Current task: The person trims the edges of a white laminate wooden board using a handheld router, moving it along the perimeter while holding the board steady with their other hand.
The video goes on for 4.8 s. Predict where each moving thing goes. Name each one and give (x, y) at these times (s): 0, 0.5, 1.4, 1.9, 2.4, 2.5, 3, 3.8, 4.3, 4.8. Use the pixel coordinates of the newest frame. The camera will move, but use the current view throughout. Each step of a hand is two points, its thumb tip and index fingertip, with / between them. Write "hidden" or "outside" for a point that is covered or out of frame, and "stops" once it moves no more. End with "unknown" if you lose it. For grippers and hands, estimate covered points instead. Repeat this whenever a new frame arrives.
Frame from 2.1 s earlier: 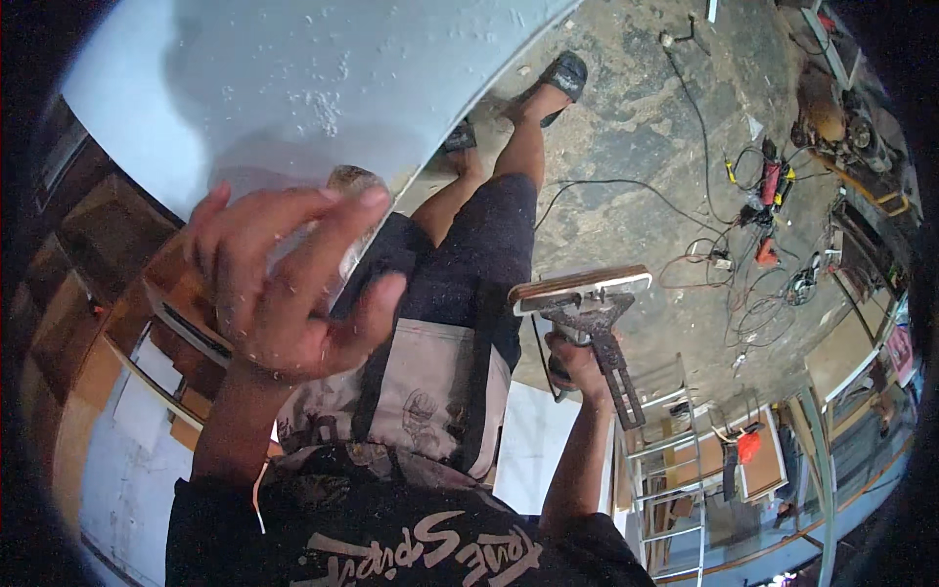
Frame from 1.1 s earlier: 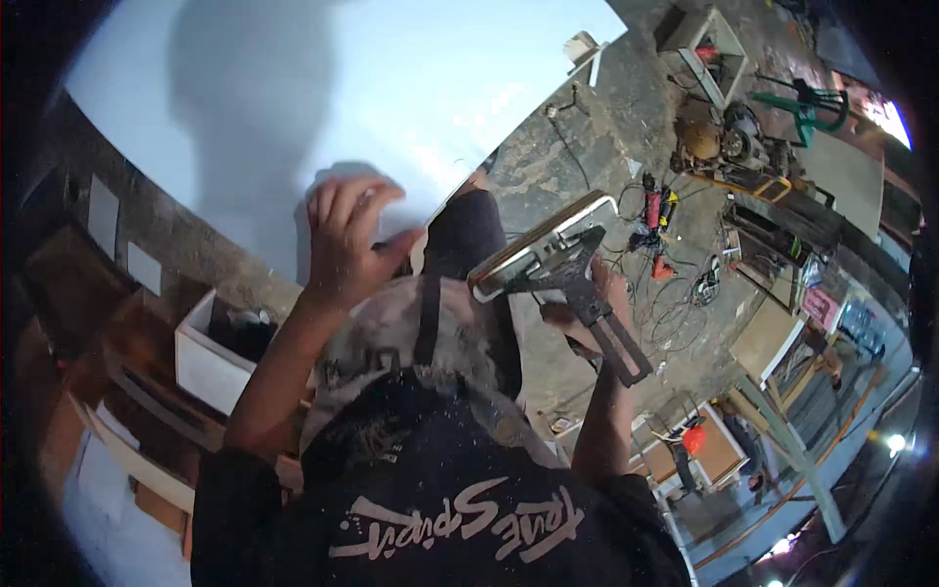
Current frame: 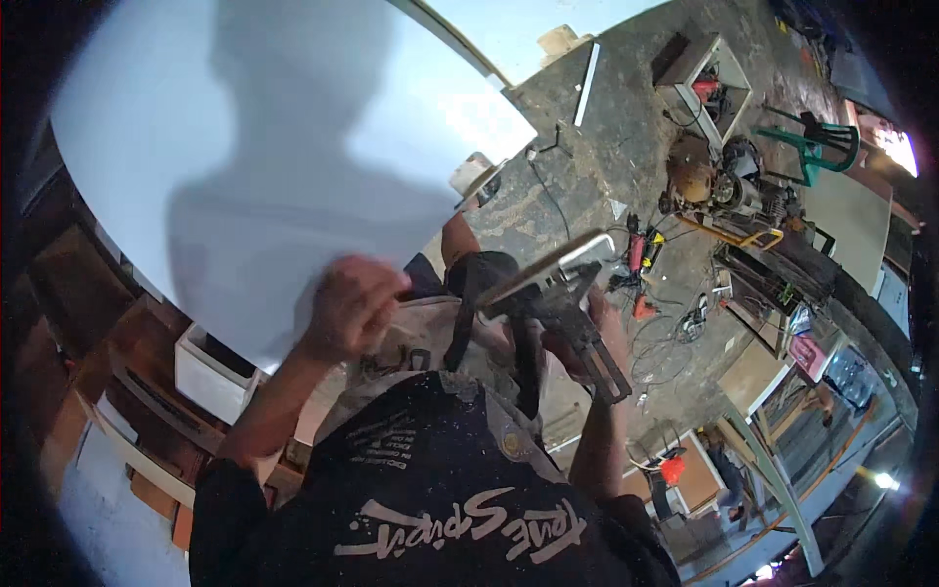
handheld trim router with edge guide: (562, 305) (510, 244) (492, 248) (491, 242) (489, 231) (490, 221) (488, 210) (490, 207) (496, 203) (497, 195)
left hand: (397, 313)/(404, 283) (446, 289)/(446, 194) (416, 273)/(434, 195) (411, 271)/(436, 192) (430, 272)/(448, 208) (434, 262)/(447, 189) (437, 253)/(452, 177) (438, 249)/(454, 174) (441, 248)/(461, 172) (440, 242)/(463, 168)
right hand: (550, 323)/(573, 276) (510, 268)/(541, 224) (483, 280)/(515, 229) (481, 273)/(517, 233) (494, 254)/(516, 219) (494, 253)/(516, 215) (490, 256)/(517, 208) (494, 254)/(519, 201) (499, 259)/(522, 186) (504, 252)/(526, 182)

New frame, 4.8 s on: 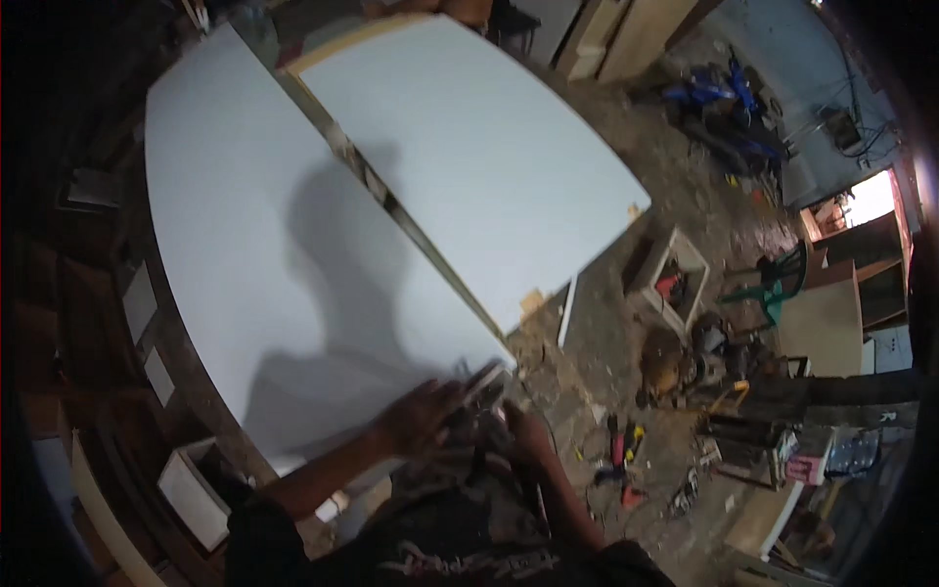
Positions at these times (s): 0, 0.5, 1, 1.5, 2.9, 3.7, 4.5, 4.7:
handheld trim router with edge guide: (484, 406) (483, 407) (486, 407) (489, 405) (499, 405) stops
left hand: (443, 435)/(461, 387) (445, 432)/(457, 386) (443, 433)/(458, 384) (446, 432)/(462, 384) (458, 424)/(473, 378) (458, 423)/(476, 375) stops
right hand: (488, 446)/(505, 397) (486, 447)/(503, 397) (488, 447)/(502, 397) (494, 448)/(507, 397) (497, 435)/(517, 393) (501, 442)/(520, 392) (506, 434)/(519, 392) (512, 434)/(522, 392)

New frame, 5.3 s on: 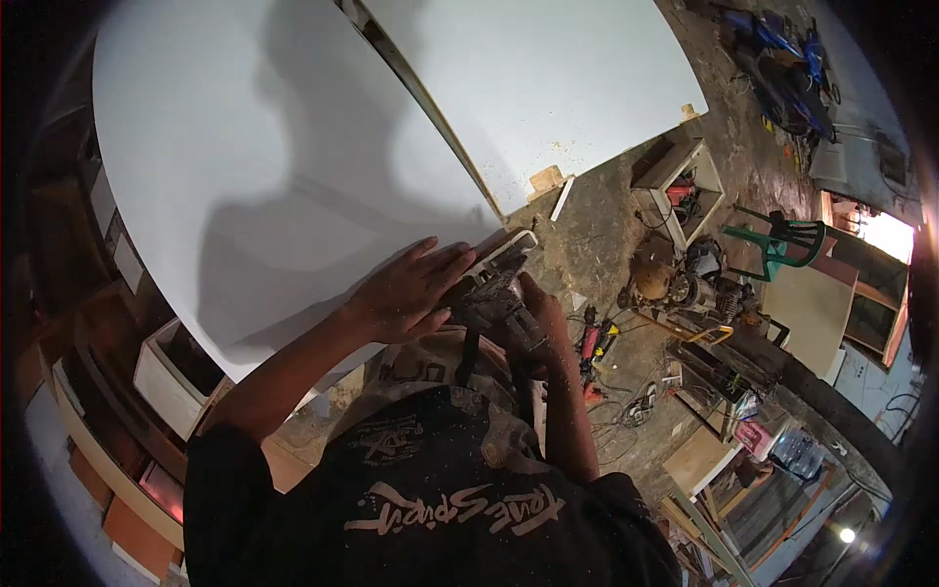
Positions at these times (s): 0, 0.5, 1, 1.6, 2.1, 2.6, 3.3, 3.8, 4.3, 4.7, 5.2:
handheld trim router with edge guide: (496, 286) (494, 288) (544, 336) (557, 359) (486, 328) (467, 325) (459, 315) (466, 312) (473, 305) (478, 301) (486, 296)
left hand: (446, 312)/(473, 251) (447, 311)/(472, 252) (443, 293)/(439, 222) (449, 283)/(443, 220) (431, 319)/(460, 259) (401, 330)/(445, 278) (400, 322)/(451, 270) (410, 318)/(455, 268) (423, 317)/(457, 266) (431, 309)/(461, 263) (441, 314)/(469, 262)
right hand: (501, 314)/(517, 273) (516, 305)/(514, 273) (522, 358)/(529, 325) (541, 369)/(537, 363) (475, 351)/(504, 314) (459, 352)/(485, 308) (454, 354)/(479, 298) (469, 343)/(489, 308) (472, 330)/(496, 301) (481, 327)/(500, 290) (486, 318)/(502, 282)

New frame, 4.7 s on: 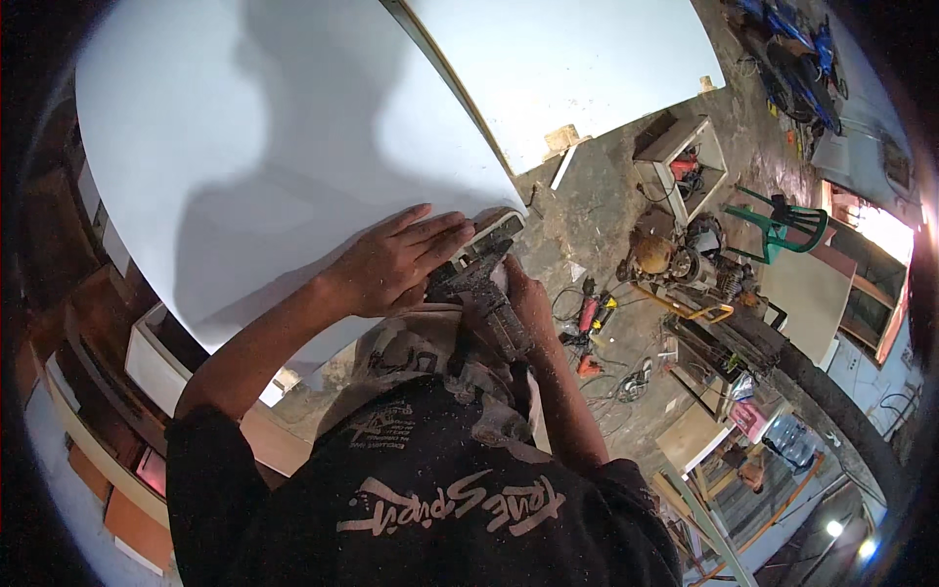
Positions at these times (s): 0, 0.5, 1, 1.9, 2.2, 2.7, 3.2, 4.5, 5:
handheld trim router with edge guide: (480, 270) (489, 265) (495, 256) (506, 246) (507, 248) (510, 248) (546, 337) (468, 311) (463, 307)
left hand: (432, 279)/(465, 227) (443, 283)/(474, 226) (442, 274)/(481, 219) (453, 258)/(498, 208) (455, 260)/(496, 207) (469, 266)/(498, 206) (338, 247)/(325, 187) (428, 314)/(459, 239) (428, 303)/(455, 237)
right hand: (484, 298)/(503, 258) (489, 288)/(506, 250) (495, 286)/(509, 250) (500, 285)/(516, 240) (500, 287)/(515, 241) (505, 281)/(517, 238) (555, 328)/(558, 310) (460, 333)/(488, 283) (453, 334)/(484, 289)

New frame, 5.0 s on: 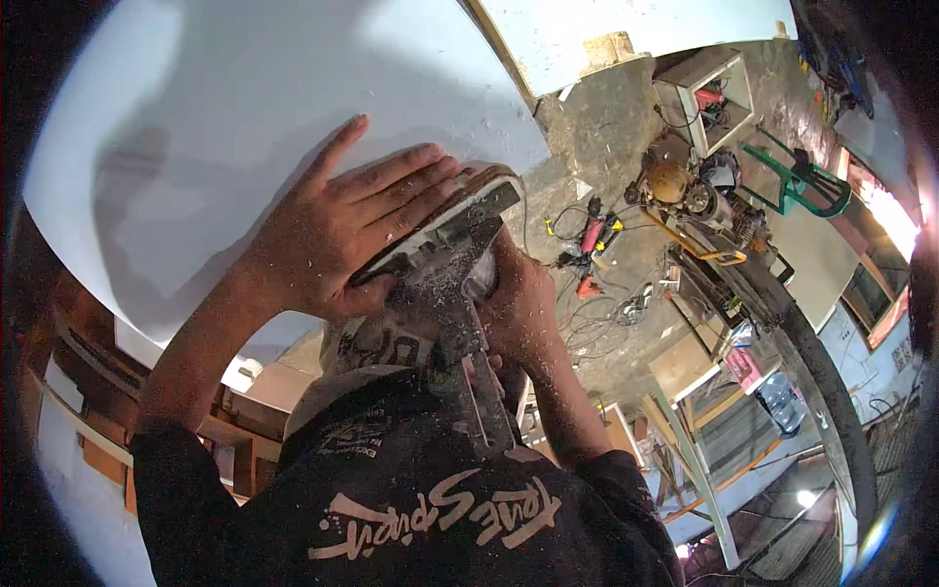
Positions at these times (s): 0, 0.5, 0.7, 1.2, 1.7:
handheld trim router with edge guide: (455, 264) (462, 247) (465, 241) (475, 229) (488, 218)
left hand: (405, 277)/(441, 179) (420, 276)/(452, 174) (420, 259)/(456, 171) (414, 236)/(462, 162) (429, 225)/(476, 155)
right hand: (443, 299)/(483, 240) (456, 283)/(491, 236) (453, 276)/(491, 233) (464, 266)/(498, 206) (480, 249)/(512, 198)

